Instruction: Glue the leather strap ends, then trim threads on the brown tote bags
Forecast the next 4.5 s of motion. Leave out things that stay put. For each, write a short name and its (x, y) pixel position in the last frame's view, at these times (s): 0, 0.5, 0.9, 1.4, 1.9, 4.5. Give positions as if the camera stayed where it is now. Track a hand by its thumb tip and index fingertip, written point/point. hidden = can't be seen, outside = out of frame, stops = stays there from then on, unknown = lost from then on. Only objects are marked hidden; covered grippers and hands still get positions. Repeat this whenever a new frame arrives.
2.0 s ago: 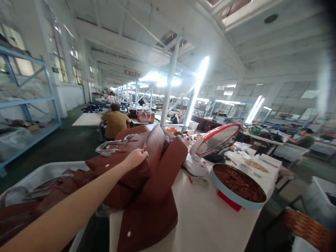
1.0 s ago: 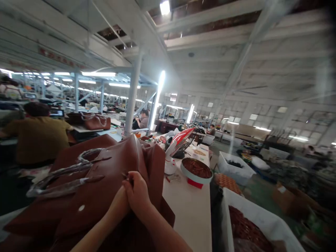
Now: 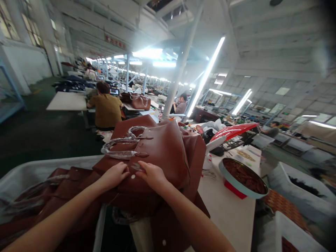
small metal thread snips: (136, 167) (135, 172) (137, 168) (148, 130) (142, 142) (142, 148)
brown leather tote bag: (155, 160) (156, 158) (157, 157) (165, 172) (166, 175) hidden
left hand: (130, 172)/(128, 174) (130, 168)/(128, 172) (124, 163)/(122, 168) (142, 187)/(146, 179) (126, 197)/(126, 204) unknown
right hand: (137, 172)/(138, 163) (139, 176)/(140, 173) (140, 172)/(141, 171) (149, 135)/(151, 135) (143, 144)/(144, 144) (144, 155)/(146, 154)

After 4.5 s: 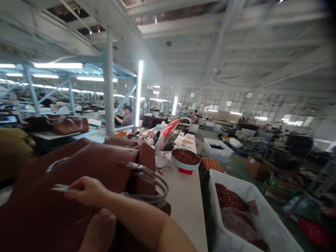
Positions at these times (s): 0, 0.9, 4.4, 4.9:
small metal thread snips: (62, 188) (88, 223) (117, 165) outside
right hand: (66, 196)/(71, 192) (93, 226)/(94, 221) (116, 168)/(117, 168) outside

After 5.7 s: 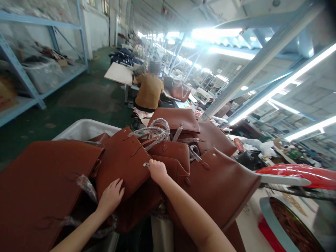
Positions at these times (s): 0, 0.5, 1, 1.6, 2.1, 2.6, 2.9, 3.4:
small metal thread snips: (147, 165) (150, 168) (146, 165) (150, 161) (185, 167) (179, 218) (151, 248) (136, 229)
brown leather tote bag: (122, 162) (121, 166) (121, 167) (121, 165) (123, 165) (110, 198) (108, 198) (103, 197)
left hand: (124, 189)/(125, 182) (132, 192)/(137, 198) (133, 194)/(135, 197) (133, 187)/(137, 189) (133, 169)/(136, 169) outside/(101, 251) outside/(102, 246) outside/(99, 250)
right hand: (151, 166)/(151, 165) (153, 171)/(155, 168) (150, 167)/(150, 165) (152, 164)/(153, 164) (187, 172)/(186, 172) (186, 234)/(183, 228) outside (142, 237)/(144, 234)

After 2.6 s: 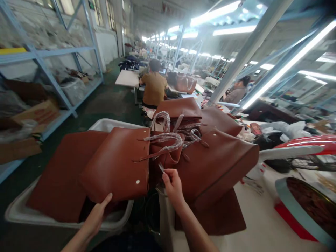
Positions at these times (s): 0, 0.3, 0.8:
small metal thread snips: (162, 168) (146, 194) (136, 181)
right hand: (166, 177)/(165, 175) (150, 199)/(151, 198) (139, 186)/(142, 185)

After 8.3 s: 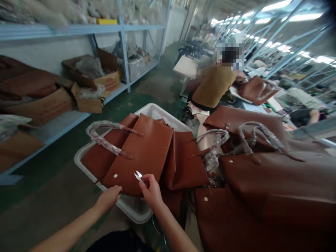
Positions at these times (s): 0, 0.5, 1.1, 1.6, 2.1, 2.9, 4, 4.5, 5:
small metal thread snips: (139, 177) (119, 176) (129, 152) (146, 120) (144, 120) (146, 121) (182, 151) (206, 171) (191, 174)
brown leather tote bag: (142, 155) (145, 152) (139, 152) (143, 142) (144, 139) (145, 141) hidden hidden (160, 127)
left hand: (118, 194)/(121, 193) (113, 175)/(113, 179) (118, 147)/(118, 148) (142, 115)/(141, 118) stops
right hand: (143, 185)/(144, 182) (123, 180)/(122, 177) (132, 157)/(132, 154) (147, 124)/(147, 123) (145, 123)/(146, 122) (147, 123)/(148, 123) (170, 156)/(169, 159) (204, 175)/(206, 171) (193, 179)/(190, 180)

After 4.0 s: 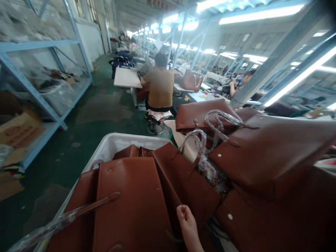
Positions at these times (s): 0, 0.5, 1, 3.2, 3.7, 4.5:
small metal thread snips: (183, 186) (219, 192) (215, 218) outside outside outside
brown leather tote bag: (186, 182) (186, 182) hidden hidden outside outside
right hand: (177, 210)/(176, 213) (222, 200)/(218, 192) (222, 225)/(219, 228) outside outside outside

